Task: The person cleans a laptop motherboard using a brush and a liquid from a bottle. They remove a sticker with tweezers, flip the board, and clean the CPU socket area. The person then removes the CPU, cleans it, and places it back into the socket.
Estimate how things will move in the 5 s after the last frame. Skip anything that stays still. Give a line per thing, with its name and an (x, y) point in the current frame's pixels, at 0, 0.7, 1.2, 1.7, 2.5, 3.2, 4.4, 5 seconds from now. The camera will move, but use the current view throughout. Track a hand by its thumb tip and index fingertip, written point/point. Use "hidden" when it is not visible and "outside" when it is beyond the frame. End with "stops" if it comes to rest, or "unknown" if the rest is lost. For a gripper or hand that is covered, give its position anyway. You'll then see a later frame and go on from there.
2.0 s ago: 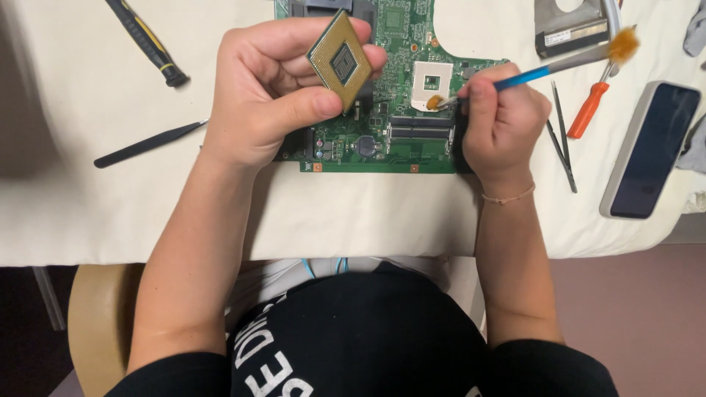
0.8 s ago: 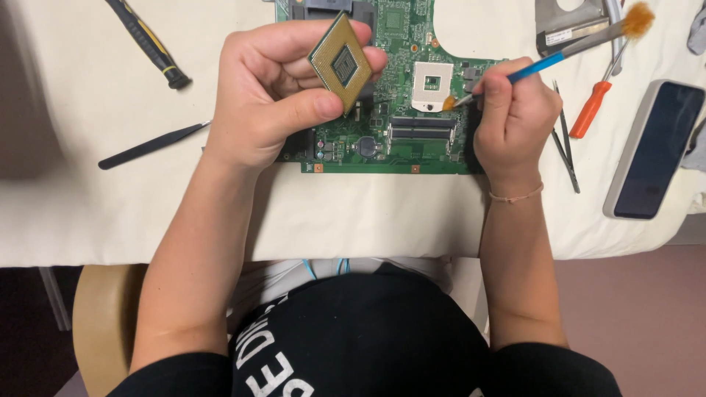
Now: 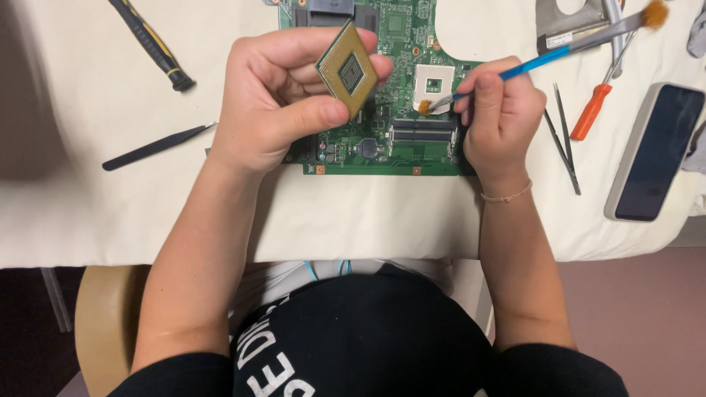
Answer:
square CPU chip: (349, 71) (346, 71) (347, 71) (347, 73) (344, 68) (344, 70) (344, 59) (340, 55)
blue double-ended brush: (535, 64) (532, 61) (554, 60) (555, 72) (542, 62) (541, 68) (556, 63) (525, 78)
left hand: (352, 113)/(367, 40) (351, 110)/(366, 41) (350, 111)/(364, 41) (350, 113)/(364, 43) (349, 108)/(360, 35) (349, 113)/(363, 38) (345, 105)/(364, 15) (342, 100)/(358, 13)
right hand: (490, 71)/(465, 90) (486, 68)/(460, 83) (511, 54)/(484, 66) (514, 63)/(480, 80) (503, 72)/(478, 90) (504, 75)/(478, 91) (512, 59)/(486, 69) (483, 74)/(456, 91)

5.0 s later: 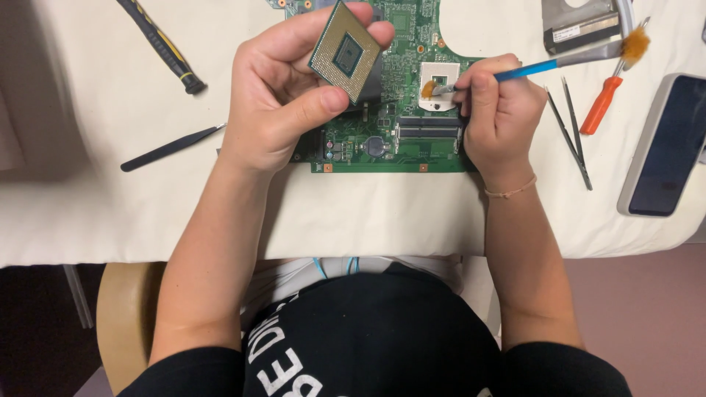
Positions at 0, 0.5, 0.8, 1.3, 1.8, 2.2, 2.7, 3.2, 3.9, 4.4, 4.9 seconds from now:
square CPU chip: (345, 53) (341, 48) (352, 57) (341, 57) (351, 61) (359, 62) (359, 65) (360, 65) (352, 60) stops
blue double-ended brush: (529, 71) (661, 74) (636, 92) (628, 105) stops
orange-handled screwdriver: (612, 84) (612, 84) (612, 84) (639, 86) (530, 104) (529, 89) (517, 96) (505, 111) (491, 100) (479, 92) (479, 92)
left hand: (348, 96)/(362, 11) (345, 88)/(359, 10) (355, 99)/(368, 20) (344, 95)/(355, 17) (357, 102)/(365, 21) (363, 104)/(373, 23) (364, 105)/(375, 26) (364, 103)/(376, 33) (356, 96)/(371, 33) (354, 102)/(365, 18) (351, 99)/(363, 29)
right hand: (488, 69)/(462, 87) (653, 61)/(611, 89) (619, 112)/(648, 120) (639, 115)/(638, 117) (594, 75)/(582, 77) (533, 55)/(564, 58) (525, 56)/(549, 69) (501, 73)/(534, 92) (497, 70)/(516, 80) (465, 88)/(480, 88) (463, 84)/(482, 85)

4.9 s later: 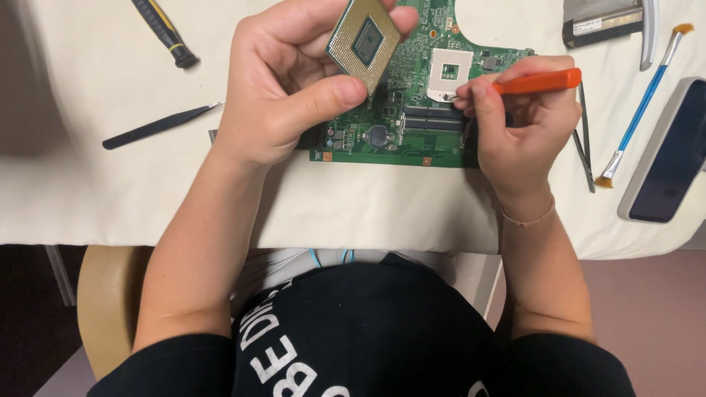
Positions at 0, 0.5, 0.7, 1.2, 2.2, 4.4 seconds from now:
square CPU chip: (365, 42) (365, 44) (365, 43) (362, 40) (454, 85) hidden
orange-handled screwdriver: (507, 87) (487, 80) (482, 72) (472, 87) (632, 59) (538, 51)
left hand: (365, 87)/(382, 8) (367, 88)/(382, 3) (366, 86)/(386, 11) (365, 83)/(383, 11) (431, 62)/(439, 78) unknown
right hand: (480, 76)/(502, 79) (446, 104)/(454, 61) (441, 102)/(455, 57) (456, 95)/(464, 68) (607, 10)/(587, 9) (489, 53)/(510, 45)

